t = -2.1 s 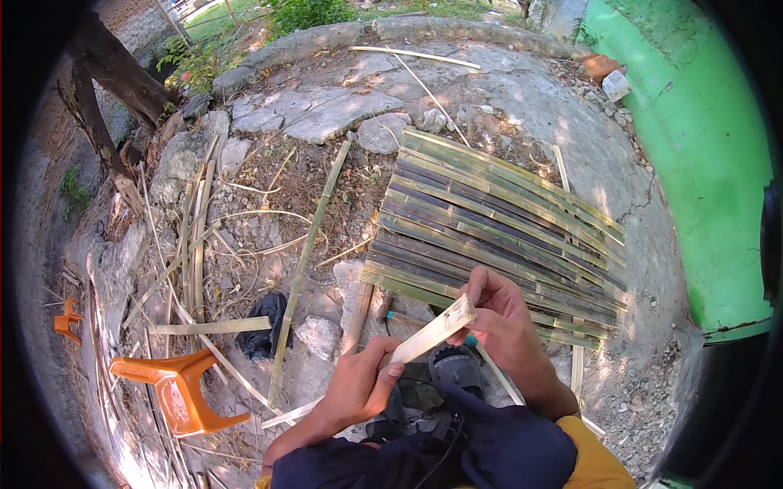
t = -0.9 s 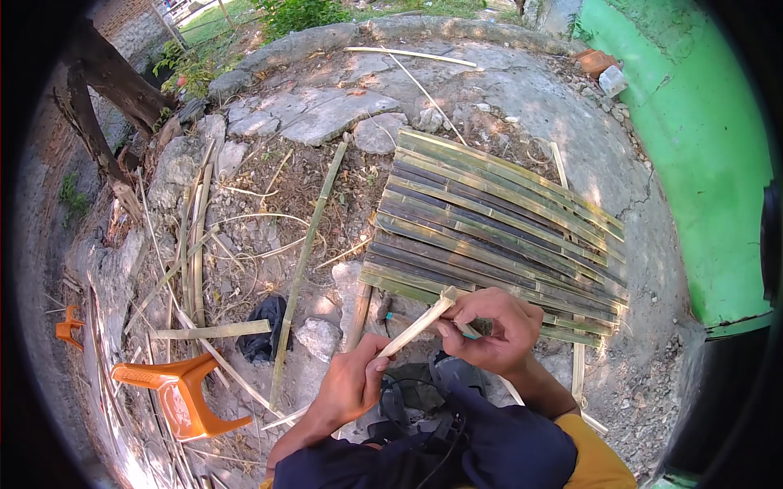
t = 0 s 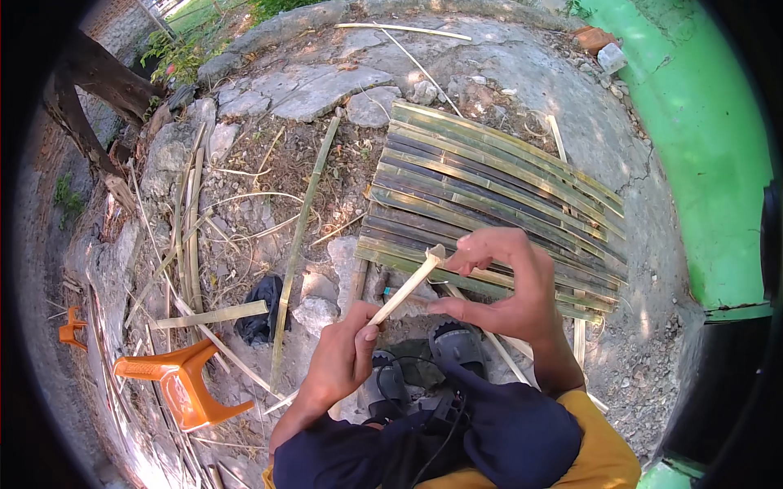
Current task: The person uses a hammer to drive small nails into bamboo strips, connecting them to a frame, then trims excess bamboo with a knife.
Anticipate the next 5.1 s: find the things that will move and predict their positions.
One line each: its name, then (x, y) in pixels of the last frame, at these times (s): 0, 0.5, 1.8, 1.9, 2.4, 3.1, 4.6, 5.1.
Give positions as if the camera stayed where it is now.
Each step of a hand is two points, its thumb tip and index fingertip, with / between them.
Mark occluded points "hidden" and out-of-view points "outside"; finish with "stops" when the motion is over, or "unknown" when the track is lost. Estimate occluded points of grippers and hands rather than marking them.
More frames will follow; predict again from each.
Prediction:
long bamboo strip with dark outer side: (399, 295) (363, 252) (350, 320) (351, 330) (332, 343) (296, 344) (290, 327) (306, 319)
hammer with wooden handle and teal bands: (420, 300) (414, 300) (424, 290) (426, 287) (399, 310) (350, 326) (407, 291) (400, 336)
left hand: (375, 319)/(377, 324) (331, 287)/(346, 305) (345, 336)/(337, 326) (346, 346)/(337, 334) (337, 358)/(319, 342) (311, 361)/(290, 346) (278, 351)/(296, 357) (291, 334)/(311, 356)
right hand: (441, 287)/(462, 250) (420, 309)/(421, 292) (433, 308)/(433, 305) (435, 308)/(436, 295) (438, 354)/(425, 304) (417, 384)/(382, 310) (439, 323)/(430, 330) (437, 364)/(432, 340)

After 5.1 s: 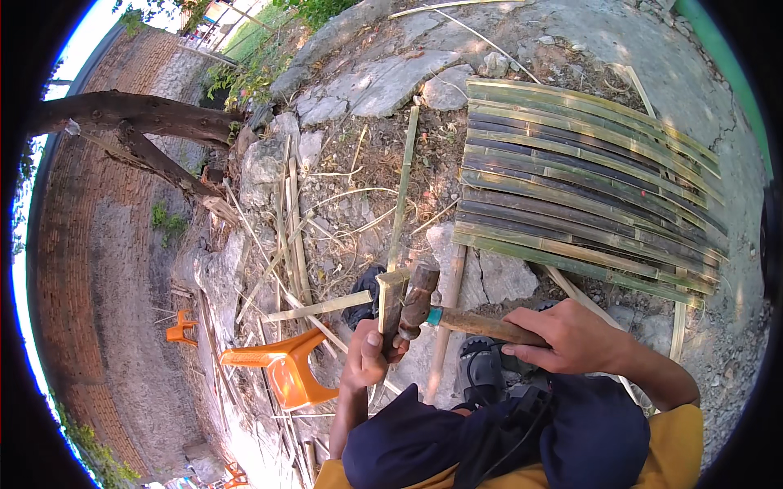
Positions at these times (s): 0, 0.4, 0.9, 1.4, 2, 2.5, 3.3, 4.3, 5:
long bamboo strip with dark outer side: (389, 311) (400, 309) (397, 315) (398, 302) (397, 301) (404, 300) (461, 279) (474, 276) (470, 281)
hammer with wooden handle and teal bands: (480, 325) (494, 321) (489, 311) (485, 306) (482, 304) (486, 305) (502, 285) (512, 282) (511, 286)
left hand: (370, 326)/(397, 344) (387, 329)/(406, 340) (382, 336)/(404, 343) (391, 325)/(405, 321) (389, 324)/(403, 322) (401, 324)/(404, 316) (454, 295)/(446, 296) (468, 291)/(460, 296) (466, 293)/(458, 300)
right hand: (512, 355)/(510, 330) (522, 346)/(525, 321) (519, 344)/(523, 319) (506, 344)/(512, 316) (509, 342)/(514, 315) (512, 342)/(522, 318) (516, 301)/(516, 289) (521, 293)/(530, 288) (522, 293)/(530, 287)

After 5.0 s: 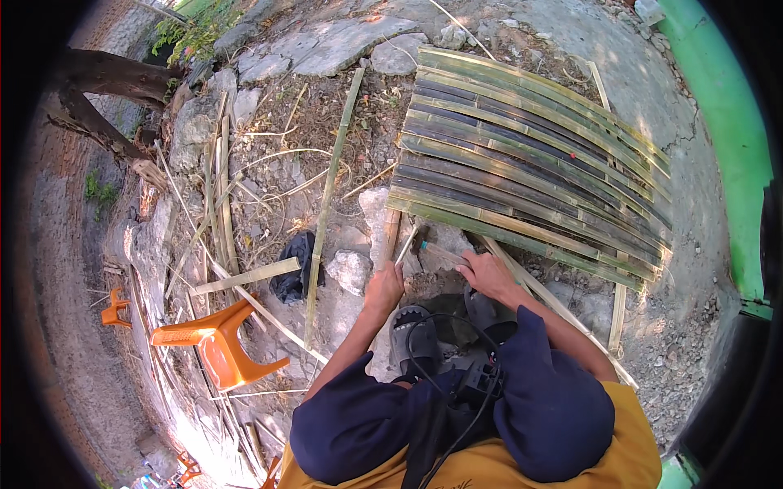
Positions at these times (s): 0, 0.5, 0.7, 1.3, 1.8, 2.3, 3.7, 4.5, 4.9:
long bamboo strip with dark outer side: (404, 249) (391, 245) (398, 255) (362, 316) (270, 291) (268, 259) (280, 299) (410, 250) (426, 244)
hammer with wooden handle and teal bands: (448, 256) (466, 248) (465, 248) (454, 285) (447, 276) (453, 279) (452, 265) (467, 257) (471, 249)
left hand: (400, 261)/(391, 268) (382, 251)/(390, 273) (391, 250)/(405, 270) (402, 259)/(403, 281) (396, 246)/(389, 264) (400, 247)/(397, 256) (397, 256)/(394, 265) (408, 262)/(397, 266) (420, 263)/(411, 263)
right hand: (459, 263)/(467, 258) (474, 263)/(476, 257) (476, 267)/(477, 264) (470, 297)/(473, 285) (461, 291)/(465, 281) (465, 288)/(470, 280) (466, 274)/(471, 276) (475, 272)/(480, 273) (477, 265)/(480, 265)

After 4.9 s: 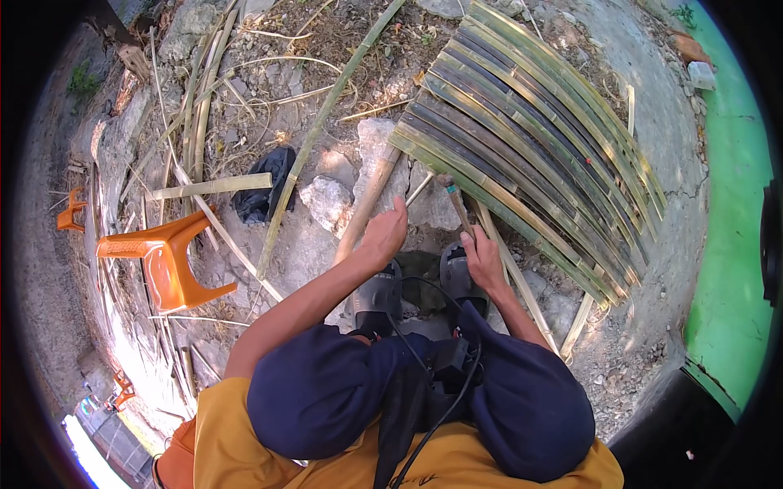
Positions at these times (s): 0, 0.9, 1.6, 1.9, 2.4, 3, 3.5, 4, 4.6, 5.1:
long bamboo strip with dark outer side: (415, 193) (366, 137) (362, 134) (363, 132) (364, 128) (358, 122) (363, 135) stops
hammer with wooden handle and teal bands: (462, 213) (406, 139) (395, 140) (397, 139) (400, 136) (409, 123) (396, 131) (404, 124) (397, 107) (398, 108)
left hand: (403, 211)/(394, 209) (361, 147)/(349, 154) (359, 143)/(353, 154) (359, 141)/(351, 152) (360, 141)/(350, 149) (356, 138)/(348, 141) (359, 150)/(350, 152) stops
right hand: (465, 231)/(466, 232) (413, 157)/(416, 159) (402, 155)/(407, 157) (403, 154)/(406, 156) (404, 147)/(408, 151) (411, 140)/(411, 145) (400, 146)/(405, 149) (406, 141)/(413, 143) (398, 130)/(405, 131) (395, 133)/(400, 139)

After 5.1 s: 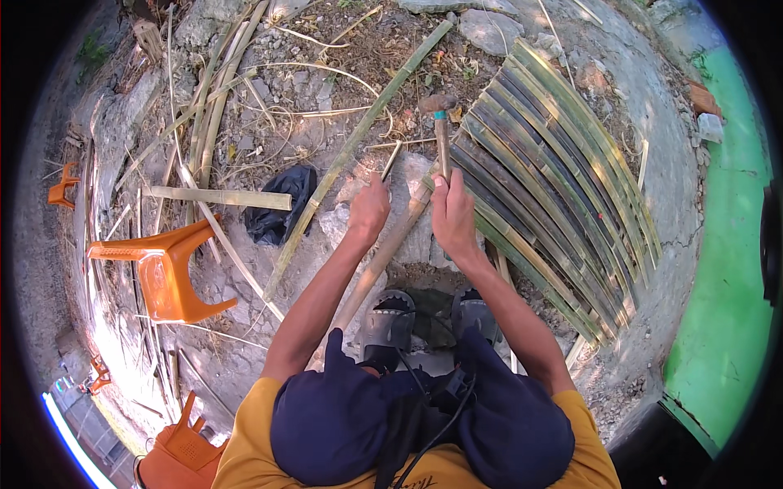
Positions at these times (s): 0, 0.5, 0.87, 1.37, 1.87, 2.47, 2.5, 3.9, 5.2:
long bamboo strip with dark outer side: (389, 164) (390, 162) (388, 162) (390, 161) (385, 164) (389, 164) (392, 163) (385, 165) (448, 235)
hammer with wooden handle and teal bands: (443, 150) (438, 151) (424, 166) (437, 157) (431, 162) (426, 180) (429, 180) (447, 162) (534, 200)
left hand: (386, 181)/(375, 179) (387, 181)/(378, 178) (382, 181)/(373, 175) (382, 180)/(375, 177) (378, 181)/(370, 176) (379, 181)/(373, 177) (379, 181)/(373, 177) (378, 182)/(369, 180) (432, 257)/(419, 250)
right hand: (437, 177)/(440, 182) (433, 180)/(438, 183) (428, 187)/(435, 189) (439, 177)/(445, 182) (433, 184)/(440, 191) (434, 189)/(443, 193) (434, 188)/(443, 193) (447, 179)/(453, 188) (485, 234)/(509, 216)

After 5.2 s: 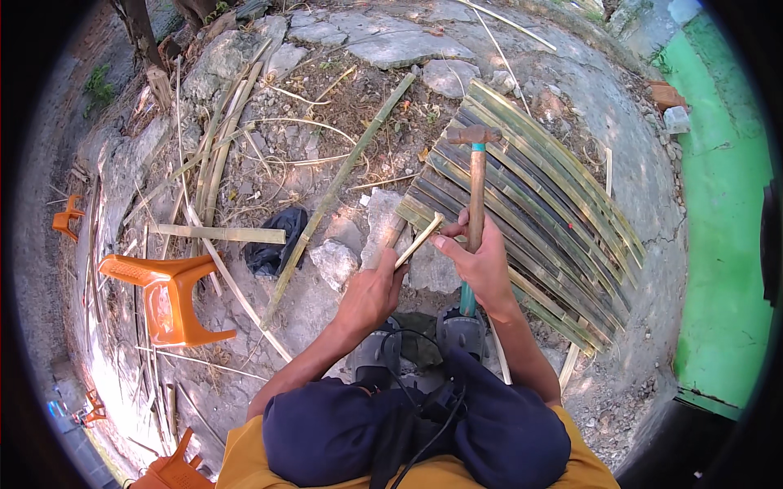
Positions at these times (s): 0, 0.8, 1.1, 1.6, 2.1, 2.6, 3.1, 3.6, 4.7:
long bamboo strip with dark outer side: (412, 247) (405, 261) (406, 250) (413, 252) (410, 245) (416, 255) (416, 262) (417, 258) (421, 267)
hammer with wooden handle and teal bands: (476, 202) (434, 240) (443, 222) (489, 206) (476, 206) (484, 207) (473, 209) (488, 211) (488, 214)
left hand: (401, 268)/(389, 262) (404, 276)/(396, 292) (407, 271)/(406, 271) (411, 273)/(411, 274) (408, 267)/(410, 268) (411, 275)/(397, 295) (411, 282)/(394, 303) (407, 282)/(406, 269) (414, 288)/(412, 279)
right hand: (438, 236)/(458, 219) (450, 247)/(450, 238) (440, 242)/(449, 237) (453, 238)/(476, 229) (438, 243)/(464, 232) (455, 231)/(479, 227) (451, 237)/(474, 228) (453, 243)/(476, 229) (456, 250)/(476, 229)

